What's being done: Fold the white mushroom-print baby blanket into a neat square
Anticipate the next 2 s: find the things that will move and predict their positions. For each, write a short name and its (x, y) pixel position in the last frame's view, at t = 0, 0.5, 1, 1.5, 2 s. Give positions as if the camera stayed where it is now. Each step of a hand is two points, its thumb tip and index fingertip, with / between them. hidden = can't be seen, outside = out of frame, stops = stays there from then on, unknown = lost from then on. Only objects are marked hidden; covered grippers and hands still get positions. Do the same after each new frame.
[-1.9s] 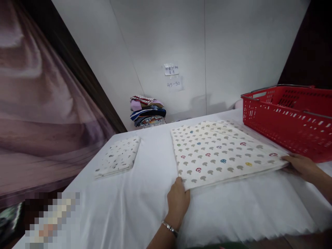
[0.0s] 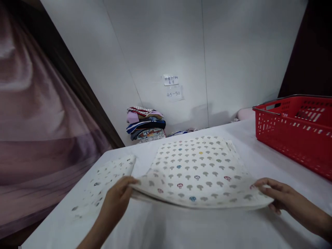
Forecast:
white mushroom-print baby blanket: (198, 172) (188, 151) (183, 120) (184, 176) (186, 185)
left hand: (130, 186)/(137, 184) (137, 137)/(141, 136) (111, 130)/(118, 125) (122, 232)/(129, 225) outside/(131, 244)
right hand: (260, 188)/(255, 188) (227, 125)/(228, 126) (240, 107)/(238, 105) (251, 193)/(248, 192) (258, 218)/(258, 219)

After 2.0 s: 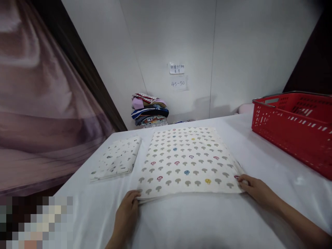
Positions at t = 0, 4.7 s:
left hand: (135, 199)/(140, 196) (144, 185)/(144, 183)
right hand: (239, 183)/(239, 185) (223, 141)/(226, 138)

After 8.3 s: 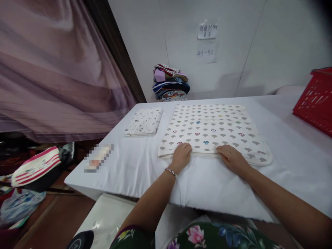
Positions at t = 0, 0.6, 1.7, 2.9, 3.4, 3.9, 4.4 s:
left hand: (188, 152)/(192, 152) (188, 153)/(193, 152) (192, 154)/(193, 154) (191, 151)/(192, 153) (191, 152)/(193, 154) (191, 152)/(192, 154) (194, 156)/(194, 155)

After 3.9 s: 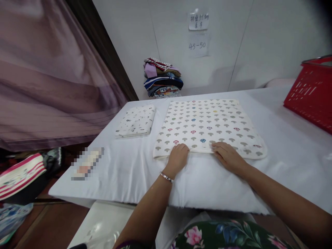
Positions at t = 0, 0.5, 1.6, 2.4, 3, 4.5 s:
left hand: (188, 151)/(189, 152) (191, 154)/(190, 153) (189, 152)/(187, 155) (189, 154)/(189, 154) (185, 153)/(189, 155) (188, 158)/(191, 158)
right hand: (216, 153)/(212, 153) (217, 152)/(214, 153) (219, 152)/(216, 154) (218, 152)/(217, 156) (220, 153)/(220, 158) (207, 143)/(200, 135)

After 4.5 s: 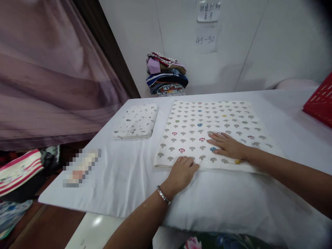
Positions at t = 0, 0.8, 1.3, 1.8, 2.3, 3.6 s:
right hand: (215, 151)/(207, 141) (270, 152)/(276, 150) (267, 153)/(277, 155) (276, 157)/(271, 151) unknown

